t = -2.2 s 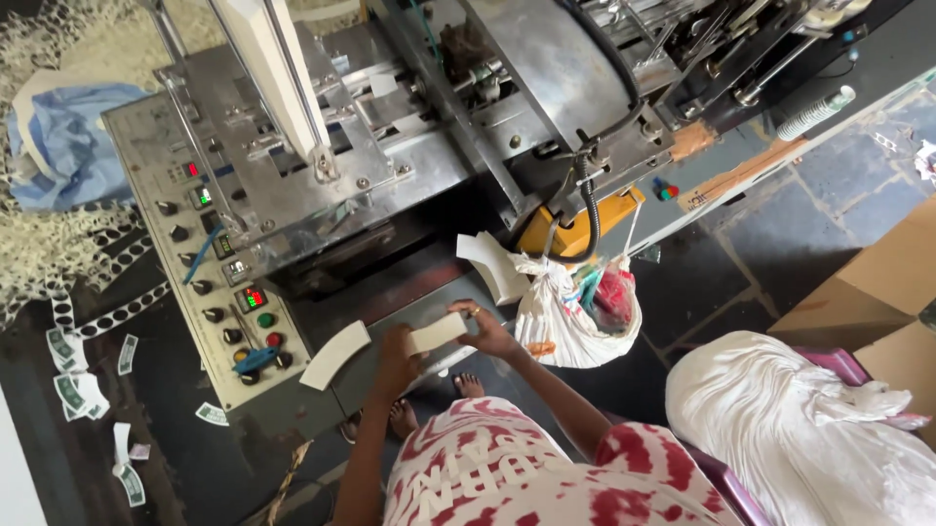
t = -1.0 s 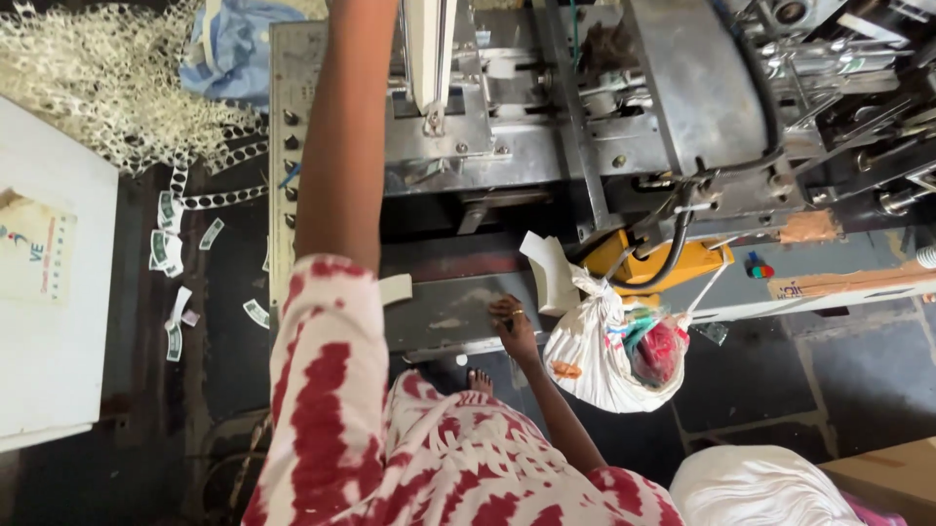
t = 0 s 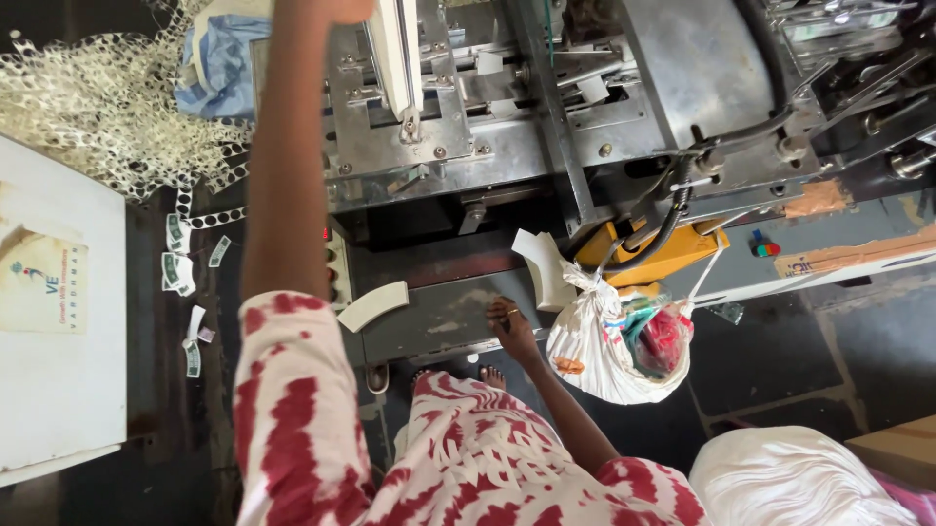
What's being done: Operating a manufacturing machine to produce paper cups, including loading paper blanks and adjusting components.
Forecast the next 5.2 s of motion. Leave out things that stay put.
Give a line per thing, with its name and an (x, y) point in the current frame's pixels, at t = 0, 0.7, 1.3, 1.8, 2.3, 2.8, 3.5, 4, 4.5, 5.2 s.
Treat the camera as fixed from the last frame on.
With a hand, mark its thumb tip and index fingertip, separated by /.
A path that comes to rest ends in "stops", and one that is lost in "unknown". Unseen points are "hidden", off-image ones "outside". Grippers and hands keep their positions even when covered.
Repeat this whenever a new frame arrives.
bundle of curved white paper blanks: (373, 304) (366, 310) (424, 342) (425, 342) (442, 327) (467, 283) (486, 296) hidden hidden hidden
right hand: (490, 321)/(494, 298) (388, 309)/(378, 302) (455, 356)/(444, 327) (453, 351)/(451, 334) (455, 336)/(453, 311) (474, 290)/(478, 267) (834, 390)/(813, 377) outside unknown

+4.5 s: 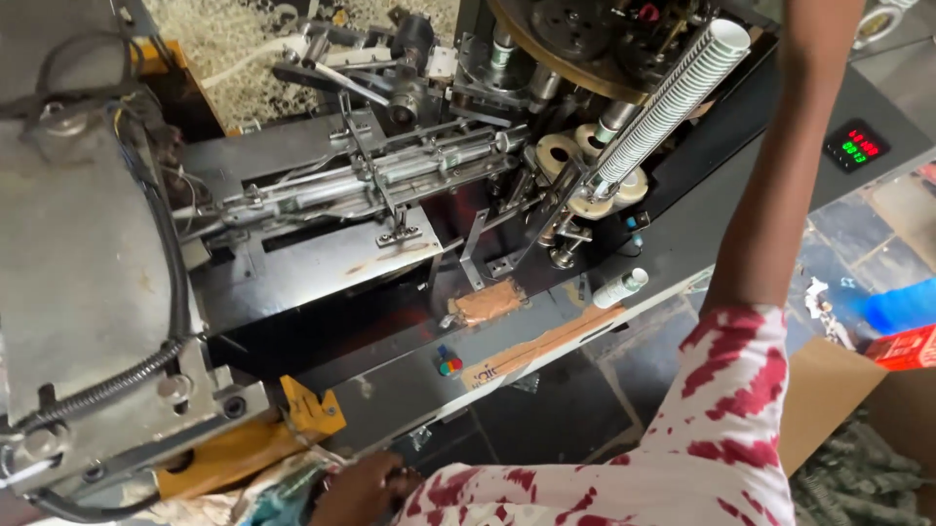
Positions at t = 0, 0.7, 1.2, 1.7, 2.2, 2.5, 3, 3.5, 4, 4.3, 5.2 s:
long stack of nested paper cups: (617, 242) (506, 402) (402, 386) (391, 402) (403, 402) (397, 406) (397, 400) (406, 343) (443, 311) stops
long stack of nested paper cups: (665, 110) (665, 110) (665, 110) (665, 110) (665, 110) (665, 110) (665, 110) (665, 110) (612, 143) (569, 209) (504, 310)
single paper cup: hidden hidden hidden (467, 313) (505, 292) (505, 292) (505, 292) (505, 292) (505, 292) (526, 317) hidden
single paper cup: hidden hidden hidden hidden hidden (525, 288) (514, 300) (507, 293) (507, 293) (526, 314) hidden
left hand: (404, 484)/(399, 463) (501, 327)/(502, 297) (381, 404)/(376, 374) (449, 372)/(440, 346) (456, 365)/(446, 339) (457, 370)/(443, 344) (443, 376)/(426, 345) (392, 362)/(365, 344) (526, 347)/(530, 309) (533, 338)/(530, 306) (466, 361)/(453, 335)

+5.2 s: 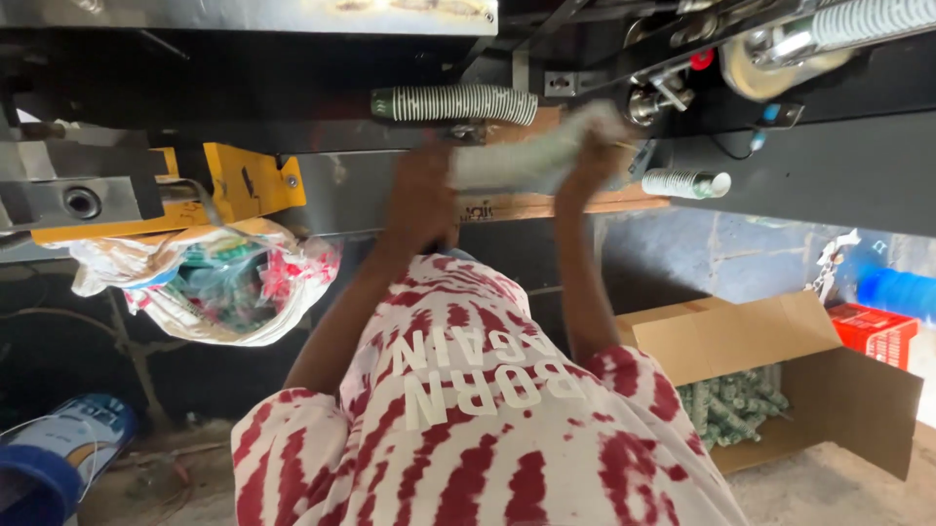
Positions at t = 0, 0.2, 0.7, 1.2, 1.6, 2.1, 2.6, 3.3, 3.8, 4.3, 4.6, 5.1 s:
long stack of nested paper cups: (519, 161) (360, 156) (362, 153) (370, 166) (393, 169) (385, 168) (130, 216) stops
single paper cup: hidden hidden hidden hidden (452, 168) (551, 163) (410, 197) stops
clear plastic sleeve with green print: hidden hidden hidden hidden hidden hidden hidden hidden (110, 270) (155, 278) (244, 243) (279, 283)
left hand: (445, 192)/(445, 154) (329, 172)/(317, 144) (439, 175)/(446, 148) (439, 179)/(444, 148) (441, 194)/(447, 152) (447, 191)/(447, 153) (421, 224)/(420, 198) (321, 293)/(321, 283) (131, 279)/(60, 269) (100, 301)/(91, 280) (82, 311)/(91, 301) (146, 301)/(97, 249)
right hand: (582, 141)/(587, 136) (423, 173)/(422, 167) outside unknown

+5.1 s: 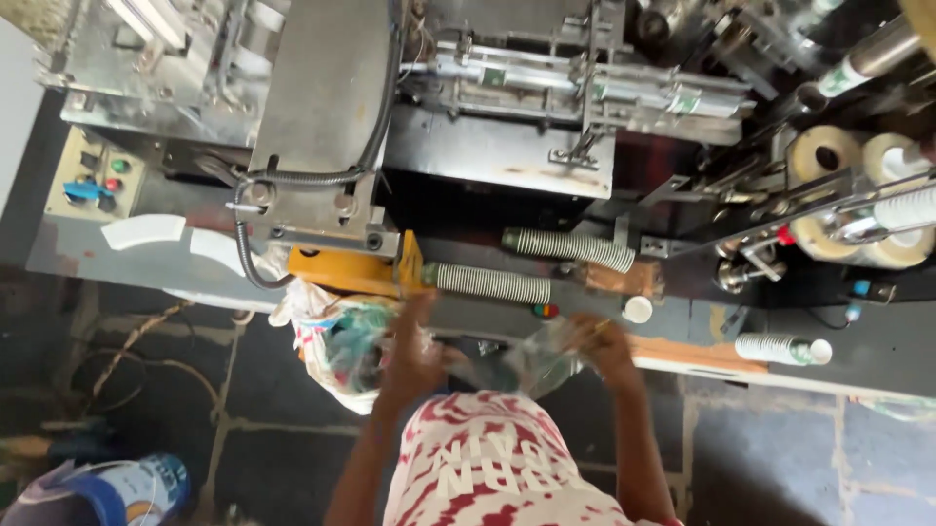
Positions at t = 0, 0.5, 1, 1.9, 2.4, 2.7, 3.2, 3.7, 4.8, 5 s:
clear plastic sleeve with green print: (519, 362) (584, 317) (542, 296) (554, 274) (578, 339) (566, 311) (587, 368) (578, 356) (524, 334) (532, 333)
left hand: (451, 350)/(437, 310) (464, 324)/(463, 320) (540, 279)/(539, 285) (497, 262)/(495, 269) (588, 306)/(592, 300) (582, 274)/(585, 278) (612, 319)/(611, 317) (557, 355)/(565, 346) (503, 313)/(506, 305) (506, 333)/(527, 321)
right hand: (583, 340)/(581, 333) (726, 295)/(728, 294) (538, 331)/(539, 309) (605, 307)/(618, 317) (592, 313)/(600, 311) (581, 338)/(590, 342) (599, 345)/(598, 340) (592, 349)/(598, 346) (544, 315)/(535, 312) (545, 307)/(537, 312)

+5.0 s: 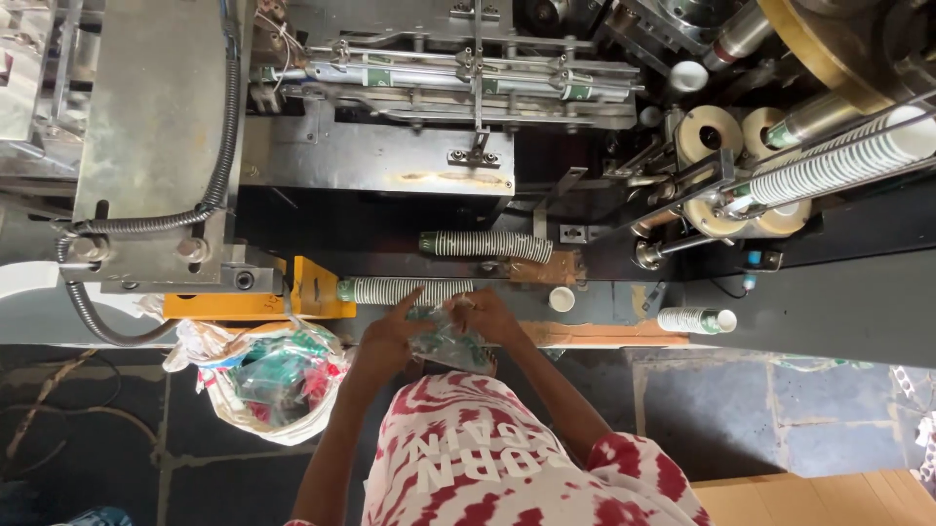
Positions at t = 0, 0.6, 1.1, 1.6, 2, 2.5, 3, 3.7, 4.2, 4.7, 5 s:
long stack of nested paper cups: (407, 292) (427, 322) (467, 330) (419, 324) (426, 319) (487, 347) (450, 331) (507, 360) (524, 355) (523, 325) (509, 295)
clear plastic sleeve with green print: (446, 336) (393, 310) (429, 292) (399, 308) (426, 319) (487, 345) (457, 322) (507, 356) (522, 353) (522, 324) (509, 294)
left hand: (412, 343)/(433, 327) (375, 307)/(383, 275) (423, 277)/(436, 248) (436, 368)/(455, 331) (473, 361)/(486, 329) (503, 385)/(503, 331) (468, 304)/(459, 311) (491, 357)/(498, 338) (521, 366)/(520, 348) (507, 328)/(500, 317) (497, 319)/(494, 306)
right hand: (452, 308)/(446, 314) (435, 341)/(442, 322) (461, 304)/(469, 265) (468, 367)/(461, 327) (450, 327)/(432, 284) (518, 311)/(516, 321) (500, 315)/(497, 289) (498, 314)/(501, 321) (555, 349)/(547, 346) (539, 334)/(529, 312) (534, 309)/(512, 286)

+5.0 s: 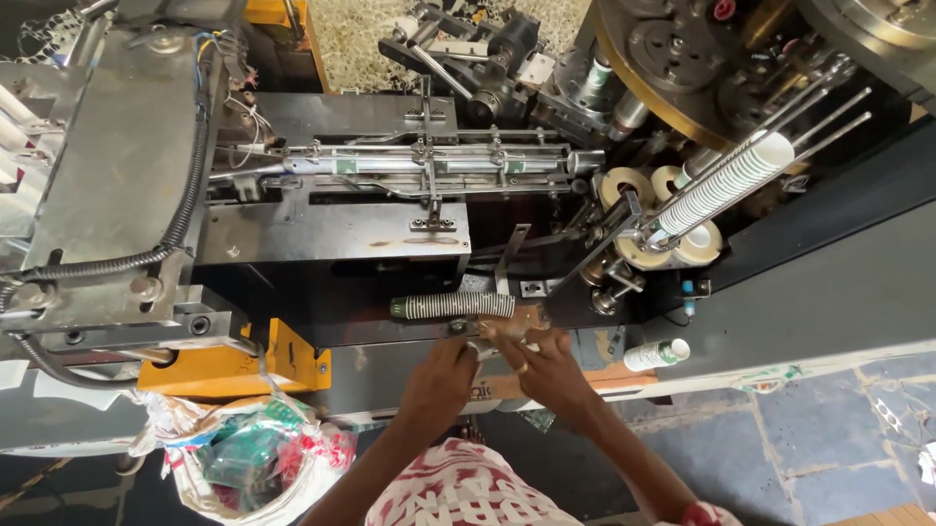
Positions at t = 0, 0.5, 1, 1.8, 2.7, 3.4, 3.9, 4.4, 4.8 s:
long stack of nested paper cups: (490, 351) (565, 388) (490, 380) (474, 350) (468, 388) (507, 386) outside hidden hidden
long stack of nested paper cups: (722, 186) (722, 186) (722, 186) (722, 186) (722, 186) (722, 186) (722, 186) (847, 141) (871, 137)
clear plastic sleeve with green print: (490, 351) (565, 388) (493, 389) (474, 350) (469, 392) (515, 388) outside hidden hidden
left hand: (481, 374)/(477, 363) (472, 355)/(484, 345) (475, 342)/(478, 326) (461, 334)/(462, 326) (458, 363)/(466, 362) (496, 371)/(511, 380) (533, 432)/(533, 415) (509, 437)/(502, 422) (555, 435)/(548, 417)
right hand: (516, 364)/(493, 345) (486, 348)/(480, 345) (494, 335)/(484, 330) (461, 354)/(466, 326) (474, 381)/(469, 378) (513, 401)/(538, 355) (849, 457)/(851, 449) (766, 196)/(804, 162) (828, 198)/(844, 155)

